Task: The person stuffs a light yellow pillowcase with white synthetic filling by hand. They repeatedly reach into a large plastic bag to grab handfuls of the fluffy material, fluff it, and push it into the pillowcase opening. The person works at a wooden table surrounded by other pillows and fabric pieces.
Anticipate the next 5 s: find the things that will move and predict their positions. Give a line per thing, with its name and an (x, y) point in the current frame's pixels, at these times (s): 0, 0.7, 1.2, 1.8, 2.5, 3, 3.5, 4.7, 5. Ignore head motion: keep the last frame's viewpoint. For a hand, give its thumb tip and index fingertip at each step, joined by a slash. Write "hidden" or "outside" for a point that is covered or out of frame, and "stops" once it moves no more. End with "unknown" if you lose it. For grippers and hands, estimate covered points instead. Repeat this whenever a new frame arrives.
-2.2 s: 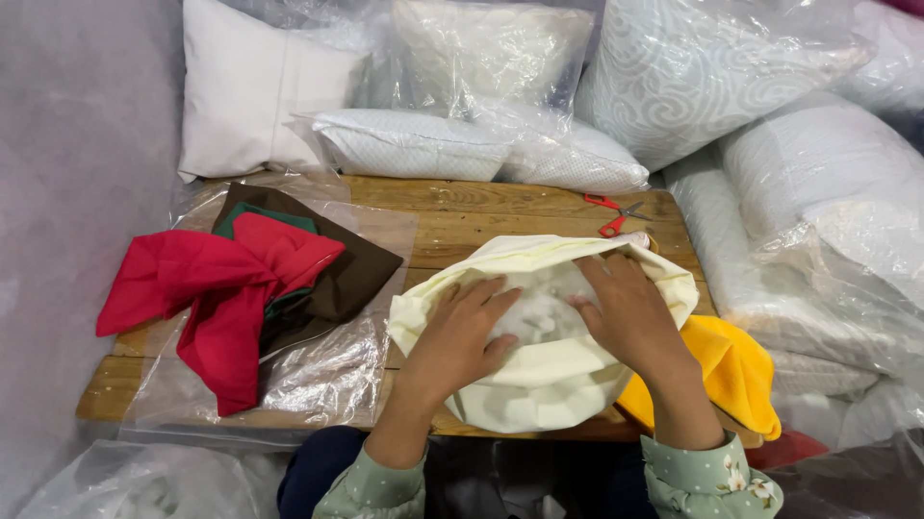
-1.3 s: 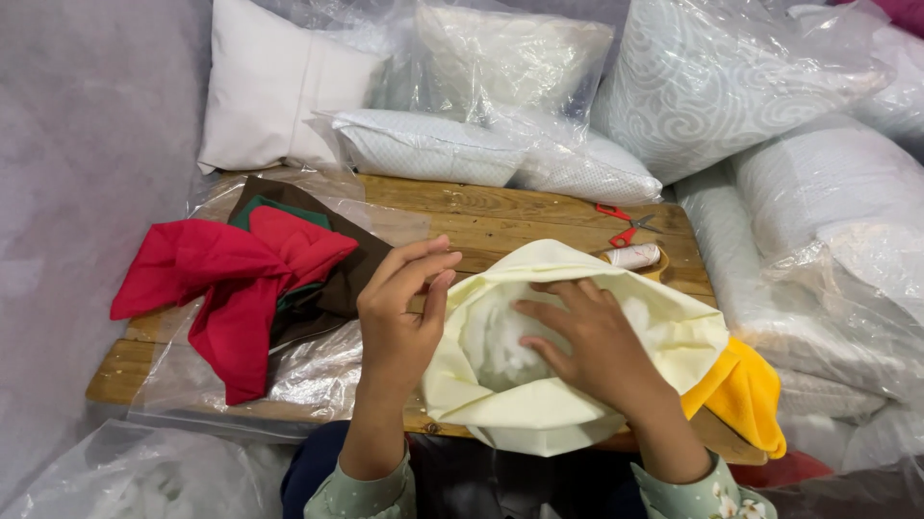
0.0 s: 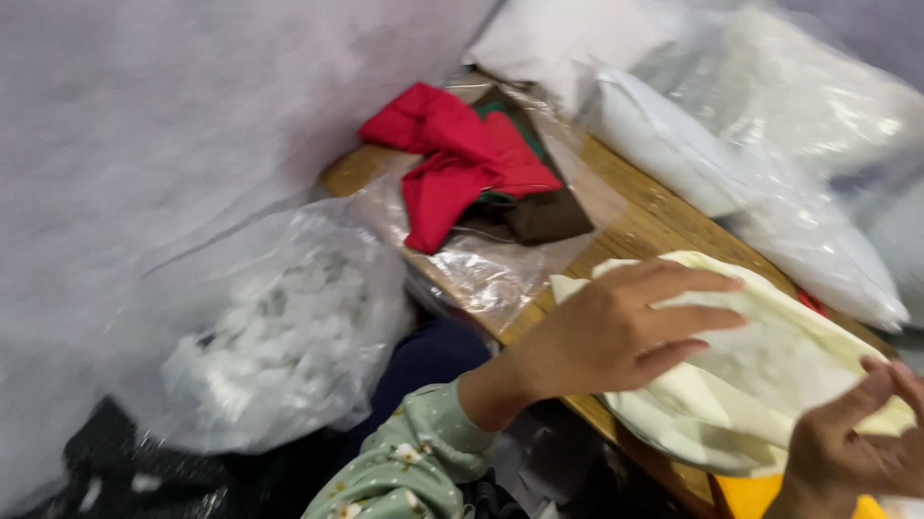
small handful of white filling: hidden hidden hidden (485, 304) (878, 309) (826, 313) (711, 247) (778, 346) (802, 335)
left hand: (706, 341)/(742, 320) (273, 327)/(281, 297) (261, 315)/(266, 291) (480, 421)/(462, 258) outside (797, 312)/(861, 314) (688, 267)/(742, 256) (755, 318)/(774, 317) (724, 297)/(740, 297)
right hand: (898, 368)/(875, 364) (312, 356)/(287, 317) (346, 336)/(327, 320) (489, 328)/(495, 301) (848, 331)/(888, 292) (827, 344)/(838, 344) (834, 406)/(837, 414) (796, 353)/(781, 326) (908, 386)/(888, 358)

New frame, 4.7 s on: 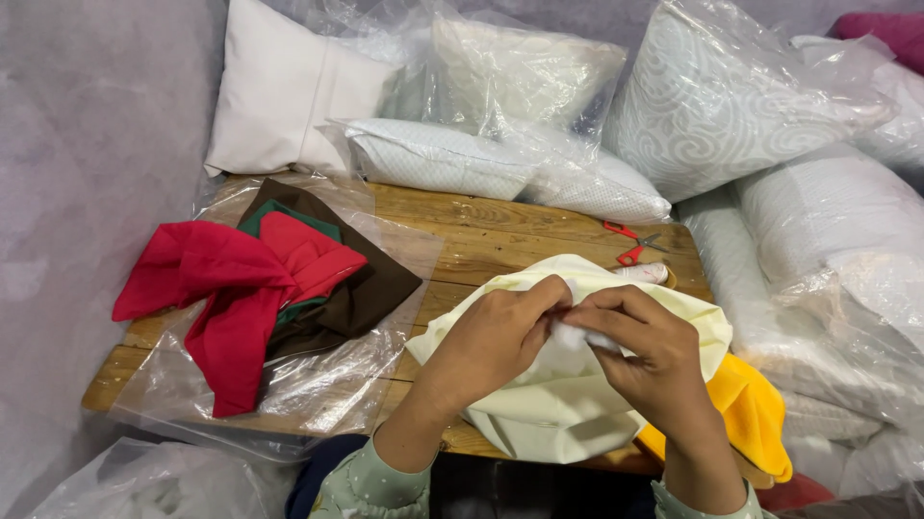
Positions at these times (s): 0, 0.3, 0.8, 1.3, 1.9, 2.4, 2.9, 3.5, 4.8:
light yellow pillowcase: (563, 375) (563, 375) (563, 375) (567, 370) (571, 367) (555, 350) (576, 326) (568, 331) hidden
small handful of white filling: (575, 332) (584, 314) (571, 322) (568, 323) hidden hidden hidden hidden hidden
left hand: (547, 317)/(558, 310) (514, 313)/(523, 310) (566, 359)/(569, 313) (524, 349)/(535, 330) (505, 299)/(484, 251) (477, 285)/(463, 205) (431, 258)/(445, 195) (436, 234)/(443, 207) (343, 336)/(307, 263)
right hand: (592, 326)/(565, 316) (671, 308)/(645, 298) (595, 335)/(576, 312) (620, 323)/(604, 282) (694, 271)/(647, 306) (641, 354)/(623, 282) (783, 281)/(770, 236) (738, 260)/(744, 251) unknown

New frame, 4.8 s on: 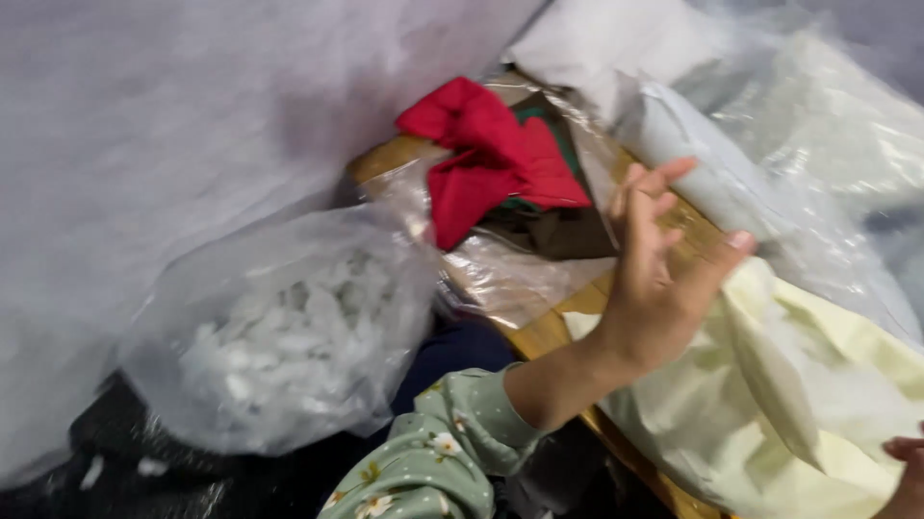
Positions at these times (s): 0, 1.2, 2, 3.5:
large handful of white filling: hidden hidden (407, 332) outside
left hand: (735, 245)/(691, 173) (384, 299)/(386, 292) (401, 401)/(381, 279) (899, 342)/(898, 258)

